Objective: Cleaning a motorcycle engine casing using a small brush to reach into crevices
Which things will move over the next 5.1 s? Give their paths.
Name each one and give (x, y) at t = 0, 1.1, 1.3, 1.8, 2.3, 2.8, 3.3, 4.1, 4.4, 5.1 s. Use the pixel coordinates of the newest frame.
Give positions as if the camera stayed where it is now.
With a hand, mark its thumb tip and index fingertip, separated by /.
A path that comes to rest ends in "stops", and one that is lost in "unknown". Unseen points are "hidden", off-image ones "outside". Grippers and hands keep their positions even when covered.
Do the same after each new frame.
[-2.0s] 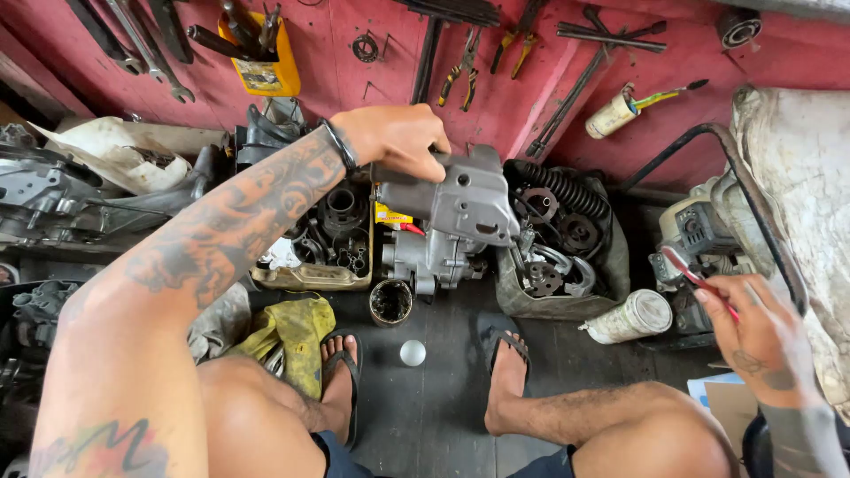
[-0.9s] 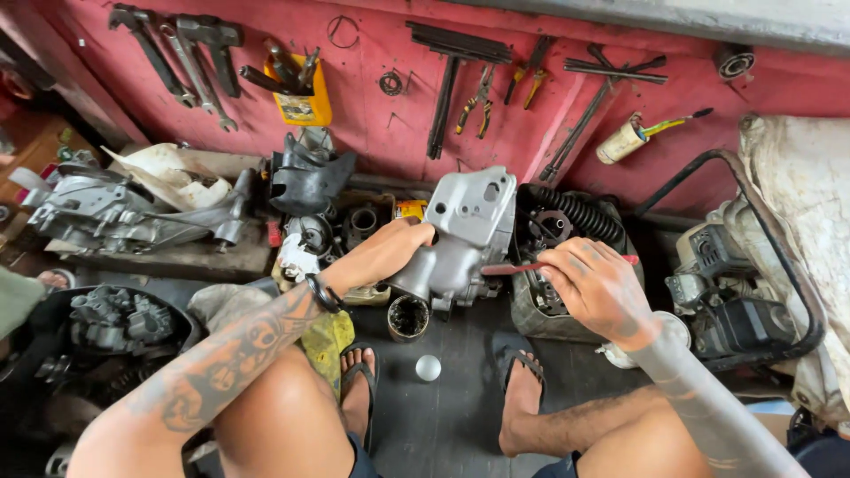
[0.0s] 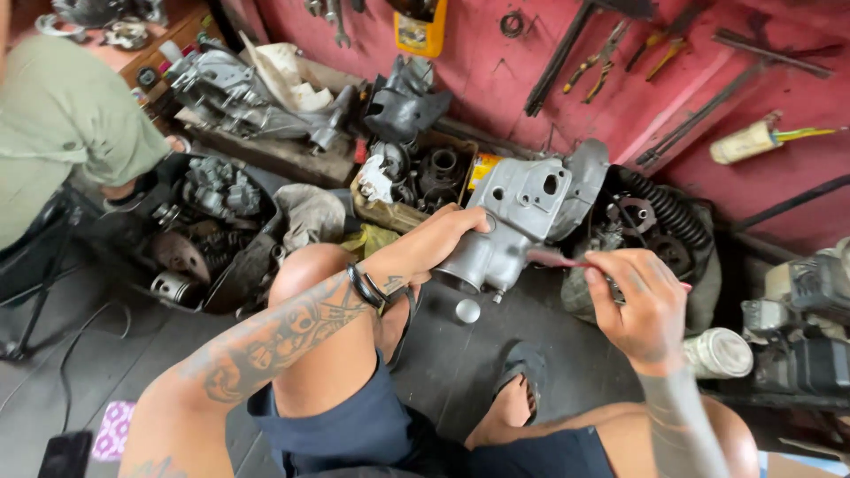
silver metal engine casing: (505, 226) (494, 212) (495, 221) (492, 235) (493, 222) (498, 233) (497, 234) (502, 237) (519, 222) (531, 208)
red toothbrush: (600, 268) (561, 251) (554, 242) (572, 259) (535, 269) (562, 252) (549, 257) (577, 236) (609, 225) (600, 210)
left hand: (486, 226)/(471, 230) (481, 216)/(478, 223) (478, 229)/(471, 223) (481, 239)/(467, 230) (487, 225)/(467, 215) (491, 236)/(482, 221) (486, 242)/(474, 222) (496, 239)/(488, 212) (506, 227)/(507, 199) (512, 217)/(516, 185)
right hand: (589, 266)/(585, 258) (566, 251)/(561, 245) (564, 245)/(564, 240) (571, 260)/(571, 257) (536, 267)/(537, 262) (566, 252)/(571, 249) (546, 258)/(553, 258) (582, 241)/(589, 240) (612, 231)/(619, 230) (604, 213)/(608, 212)

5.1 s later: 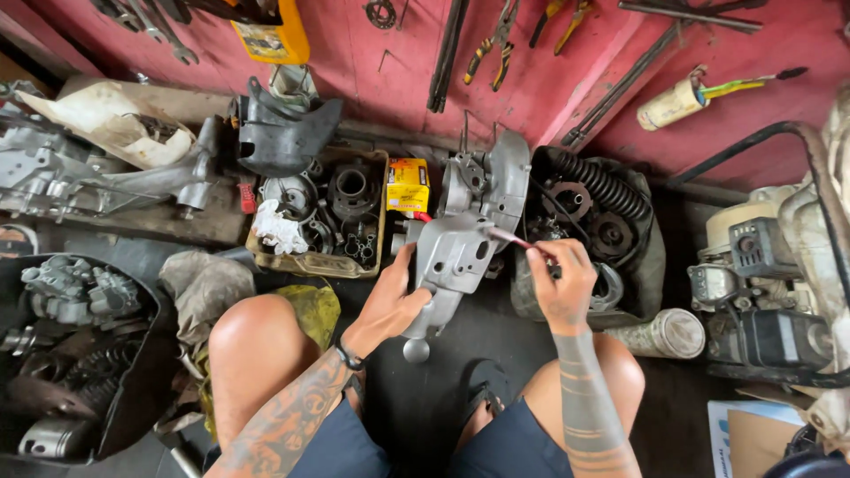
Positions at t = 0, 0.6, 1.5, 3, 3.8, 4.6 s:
silver metal engine casing: (446, 274) (421, 273) (454, 307) (425, 289) (423, 284) (428, 303)
red toothbrush: (527, 247) (505, 250) (556, 298) (490, 260) (472, 268) (494, 277)
left hand: (424, 296)/(425, 243) (396, 299)/(402, 246) (424, 332)/(432, 268) (397, 313)/(404, 263) (397, 306)/(403, 256) (400, 332)/(402, 270)
right hand: (533, 250)/(537, 248) (501, 251)/(507, 248) (554, 301)/(562, 300) (488, 262)/(497, 258) (470, 269)/(478, 266) (493, 279)/(503, 277)

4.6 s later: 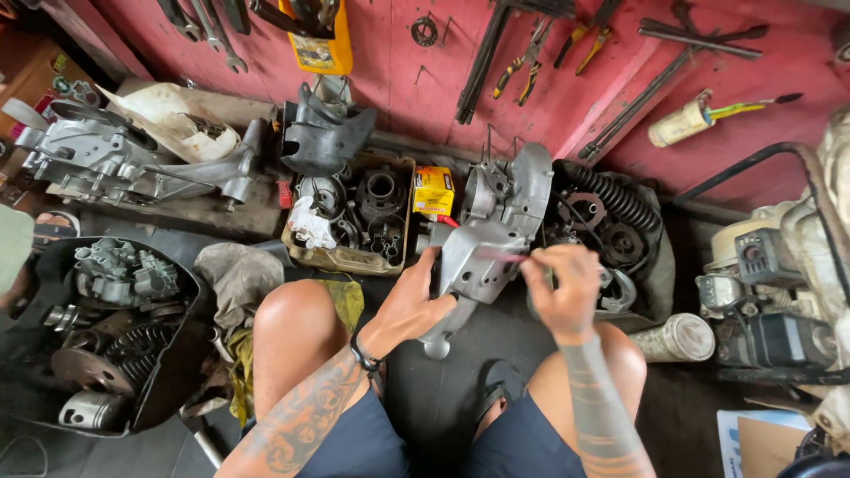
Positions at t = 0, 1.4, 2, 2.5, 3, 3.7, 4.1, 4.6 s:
silver metal engine casing: (469, 279) (514, 355) (471, 290) (475, 312) (449, 298) (448, 306) (450, 309) (452, 314)
red toothbrush: (527, 259) (630, 350) (655, 268) (606, 284) (548, 273) (551, 288) (568, 278) (569, 284)
left hand: (444, 302)/(443, 250) (484, 375)/(490, 331) (459, 322)/(433, 287) (456, 327)/(443, 282) (429, 310)/(424, 285) (428, 319)/(419, 288) (430, 323)/(426, 291) (432, 324)/(426, 290)
right hand: (526, 261)/(536, 259) (609, 361)/(626, 343) (635, 270)/(645, 257) (601, 283)/(603, 279) (538, 275)/(542, 267) (542, 293)/(546, 283) (569, 283)/(564, 274) (569, 286)/(562, 278)

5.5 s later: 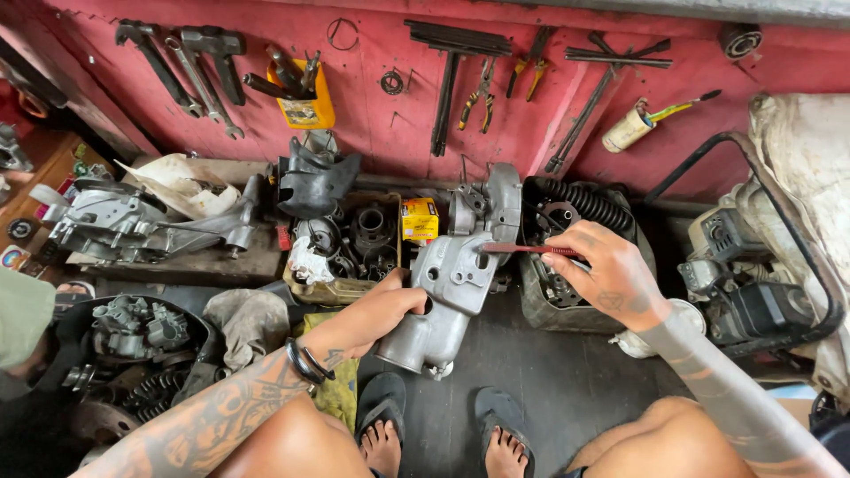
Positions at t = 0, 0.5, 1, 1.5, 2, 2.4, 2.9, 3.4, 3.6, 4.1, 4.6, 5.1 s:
silver metal engine casing: (442, 301) (440, 298) (433, 295) (432, 292) (431, 296) (431, 298) (442, 299) (472, 290) (470, 286) (465, 293) stops
red toothbrush: (547, 250) (528, 272) (543, 253) (527, 273) (545, 254) (534, 269) (564, 260) (581, 258) (589, 248) (560, 264) (566, 258) (565, 256)
left hand: (422, 310)/(419, 285) (421, 307)/(422, 281) (420, 309)/(413, 276) (413, 307)/(407, 271) (412, 311)/(409, 276) (412, 313)/(414, 280) (415, 316)/(419, 292) (454, 306)/(452, 296) (451, 302)/(448, 295) (443, 313)/(443, 301) stops
right hand: (547, 256)/(549, 247) (528, 275)/(530, 267) (541, 258)/(543, 248) (524, 273)/(526, 268) (540, 256)/(540, 253) (527, 274)/(531, 267) (561, 264)/(564, 260) (577, 258)/(581, 258) (586, 250)/(587, 248) (555, 266)/(556, 262) (562, 262)/(562, 259) (559, 260)/(561, 257)

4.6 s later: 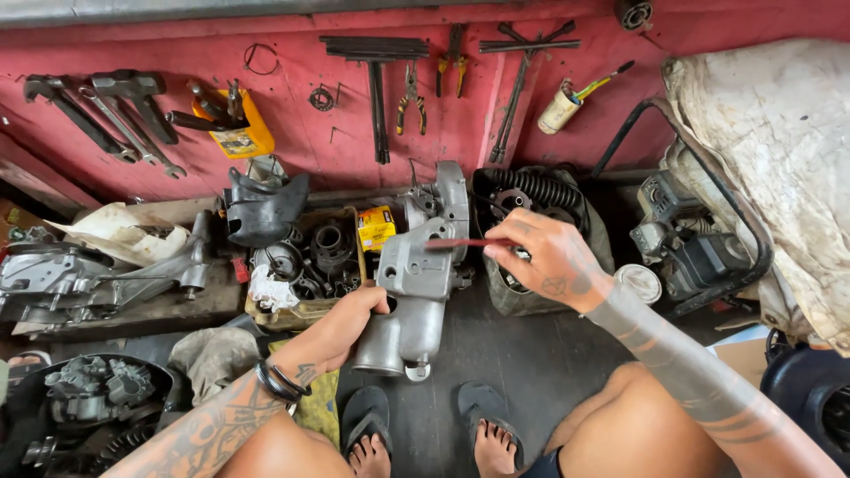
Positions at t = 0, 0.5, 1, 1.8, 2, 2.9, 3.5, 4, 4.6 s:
silver metal engine casing: (408, 296) (408, 292) (412, 299) (409, 296) (404, 295) (390, 290) (396, 292) (402, 294) (401, 302)
red toothbrush: (494, 243) (492, 242) (488, 261) (496, 236) (494, 236) (481, 236) (478, 236) (472, 253) (462, 263)
left hand: (391, 317)/(391, 307) (389, 313)/(388, 302) (394, 315)/(393, 300) (390, 309)/(386, 287) (392, 310)/(388, 290) (371, 306)/(370, 282) (380, 306)/(382, 281) (387, 307)/(387, 288) (385, 315)/(387, 292)
right hand: (491, 247)/(491, 244) (488, 245)/(489, 242) (483, 263)/(484, 263) (485, 249)/(488, 244) (488, 241)/(489, 236) (475, 241)/(480, 237) (472, 242)/(476, 237) (462, 254)/(468, 252) (458, 266)/(461, 262)

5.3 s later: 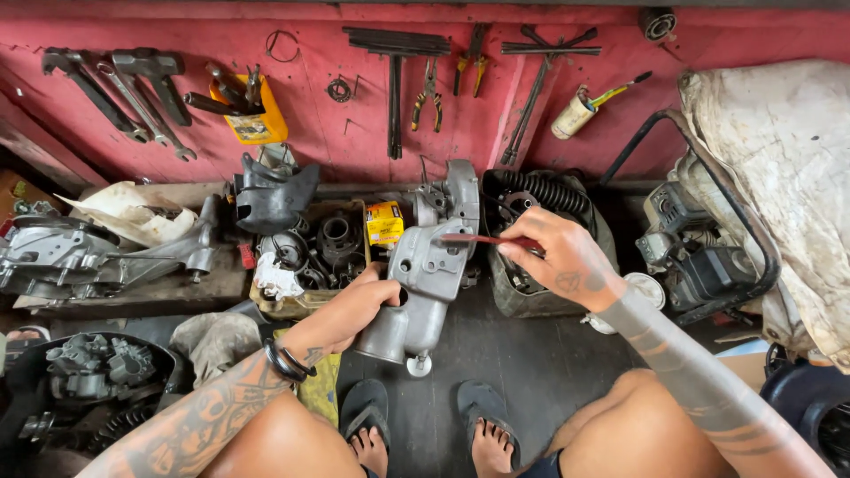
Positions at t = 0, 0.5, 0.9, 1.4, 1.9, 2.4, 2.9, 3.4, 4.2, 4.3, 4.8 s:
red toothbrush: (506, 240) (490, 261) (501, 241) (488, 260) (490, 263) (499, 244) (496, 245) (487, 262) (495, 259) (498, 250) (493, 263)
right hand: (503, 246)/(506, 242) (485, 264)/(486, 264) (498, 246)/(503, 242) (487, 265)/(489, 260) (485, 268)/(486, 264) (496, 249)/(499, 247) (492, 251)/(495, 248) (486, 265)/(487, 262) (495, 263)/(496, 258) (498, 254)/(499, 253) (492, 269)/(493, 262)

